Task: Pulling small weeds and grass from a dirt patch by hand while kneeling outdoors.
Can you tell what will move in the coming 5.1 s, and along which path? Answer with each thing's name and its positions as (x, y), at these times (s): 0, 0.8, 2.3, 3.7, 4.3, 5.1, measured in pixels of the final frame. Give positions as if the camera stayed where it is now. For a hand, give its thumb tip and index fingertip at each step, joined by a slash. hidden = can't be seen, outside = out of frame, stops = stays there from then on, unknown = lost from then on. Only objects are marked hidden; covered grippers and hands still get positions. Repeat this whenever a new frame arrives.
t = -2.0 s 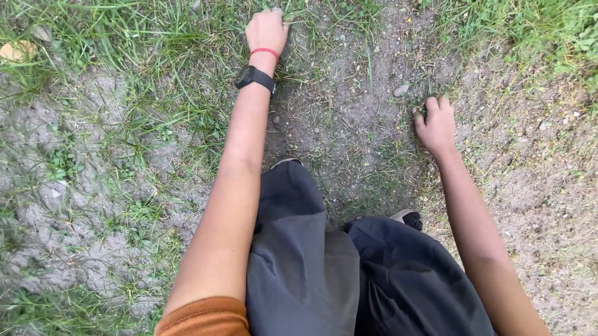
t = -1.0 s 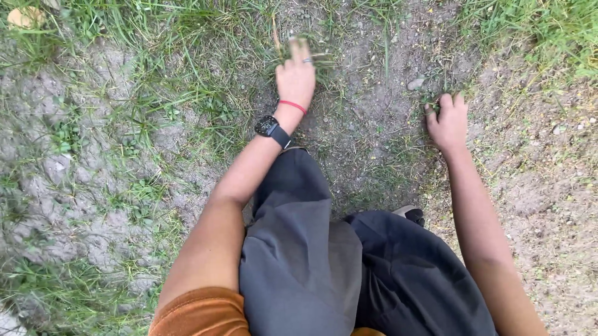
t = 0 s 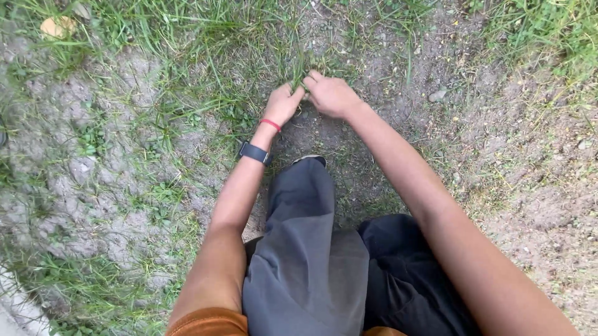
bunch of grass and weeds: (300, 80) (328, 124) (358, 135) (411, 20) (386, 102) (403, 86)
left hand: (305, 88)/(303, 93) (330, 136)/(324, 139) (355, 90)/(361, 65) (399, 7)/outside (391, 1)/(376, 20) (369, 32)/(369, 17)
right hand: (306, 96)/(307, 87) (335, 144)/(334, 139) (370, 140)/(369, 143) (410, 24)/(412, 31) (379, 107)/(386, 122) (401, 92)/(400, 102)

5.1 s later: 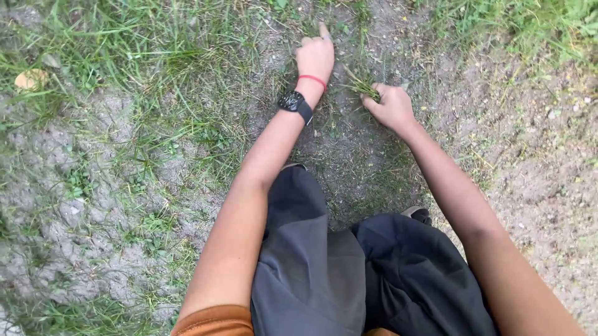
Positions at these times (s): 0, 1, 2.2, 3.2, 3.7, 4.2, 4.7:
bunch of grass and weeds: (365, 90) (377, 74) hidden hidden hidden hidden hidden
left hand: (326, 45)/(324, 31) (350, 70)/(353, 78) (262, 48)/(259, 59) (258, 112)/(256, 112) (257, 105)/(261, 84) (265, 74)/(250, 96) (270, 116)/(263, 130)
right hand: (364, 96)/(365, 105) (368, 78)/(364, 84) (529, 214)/(542, 222) (257, 68)/(262, 64) (288, 106)/(294, 104) (321, 101)/(326, 102) (324, 102)/(328, 100)

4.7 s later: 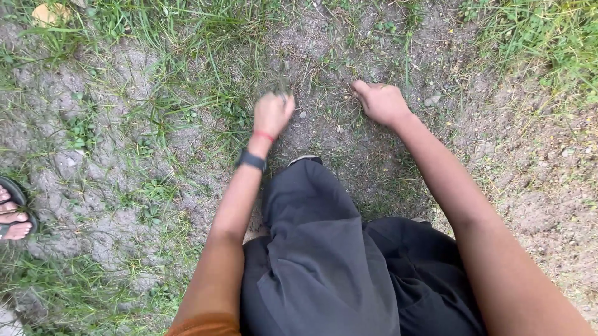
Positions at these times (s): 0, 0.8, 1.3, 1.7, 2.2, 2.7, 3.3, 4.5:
left hand: (297, 101)/(286, 114) (275, 34)/(272, 37) (275, 58)/(274, 32) (264, 25)/(255, 35) (306, 117)/(300, 123) (265, 82)/(279, 56) (280, 76)/(273, 89) (284, 82)/(283, 70)
right hand: (356, 97)/(359, 95) (358, 91)/(357, 92) (355, 91)/(356, 91) (359, 92)/(359, 88) (359, 93)/(358, 87) (357, 89)/(357, 88) (358, 90)/(358, 86) (299, 98)/(306, 105)

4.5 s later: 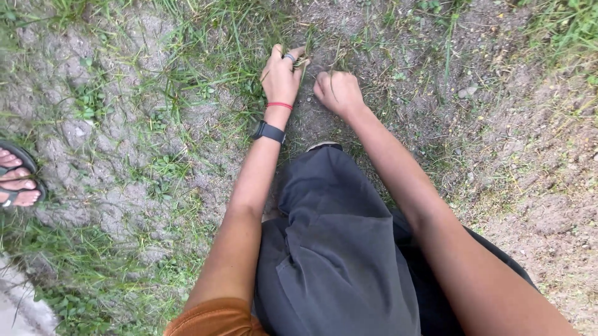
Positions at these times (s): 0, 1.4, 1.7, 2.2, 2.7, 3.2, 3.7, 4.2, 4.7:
clump of grass and roots: (299, 62) (297, 78) (295, 81) (295, 68) (302, 52) (261, 79) (279, 93) (272, 100) (285, 89)
small tuft of weeds: (327, 75) (330, 79) (346, 100) (354, 87) (358, 86) stops
left hand: (304, 63)/(304, 49) (296, 84)/(290, 86) (298, 84)/(292, 85) (298, 73)/(295, 62) (308, 52)/(302, 58) (270, 75)/(268, 96) (283, 91)/(286, 104) (279, 98)/(268, 99) (276, 95)/(281, 86)
right hand: (318, 81)/(325, 89) (329, 76)/(333, 93) (337, 99)/(342, 107) (344, 85)/(350, 102) (347, 84)/(348, 99) (347, 81)/(348, 94) stops

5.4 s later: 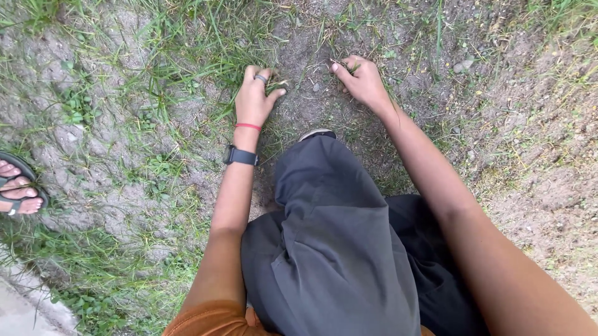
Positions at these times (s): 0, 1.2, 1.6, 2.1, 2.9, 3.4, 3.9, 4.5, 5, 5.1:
clump of grass and roots: (274, 85) (293, 124) (271, 86) (270, 88) (268, 43) (298, 86) (274, 42) (307, 99) (281, 48) (278, 43)
left hand: (282, 87)/(276, 75) (286, 124)/(291, 131) (269, 88)/(260, 79) (284, 96)/(276, 102) (267, 46)/(262, 40) (301, 84)/(299, 75) (264, 44)/(263, 40) (312, 96)/(301, 97) (280, 52)/(270, 34) (272, 49)/(272, 33)

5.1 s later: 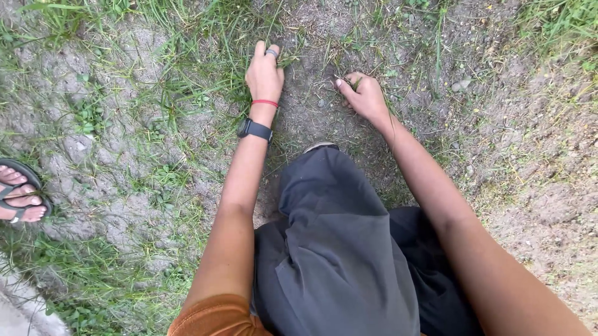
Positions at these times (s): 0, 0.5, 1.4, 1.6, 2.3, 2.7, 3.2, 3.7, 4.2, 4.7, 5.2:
clump of grass and roots: (282, 62) (300, 85) (324, 66) (331, 76) (346, 83) (329, 118) (393, 129) (376, 123) (444, 103) (416, 124) (494, 114)
left hand: (276, 67)/(276, 52) (290, 90)/(291, 79) (321, 75)/(318, 49) (319, 74)/(325, 67) (342, 101)/(338, 60) (306, 87)/(297, 67) (338, 138)/(340, 96) (336, 125)/(333, 83) (340, 126)/(334, 86) (355, 128)/(352, 88) (350, 126)/(345, 87)
right hand: (338, 81)/(347, 101) (337, 80)/(347, 102) (339, 84)/(340, 87) (340, 83)/(341, 86) (353, 110)/(350, 58) (322, 136)/(328, 112) (402, 137)/(396, 128) (373, 142)/(367, 120) (452, 112)/(445, 104) (406, 157)/(414, 121) (513, 115)/(502, 120)

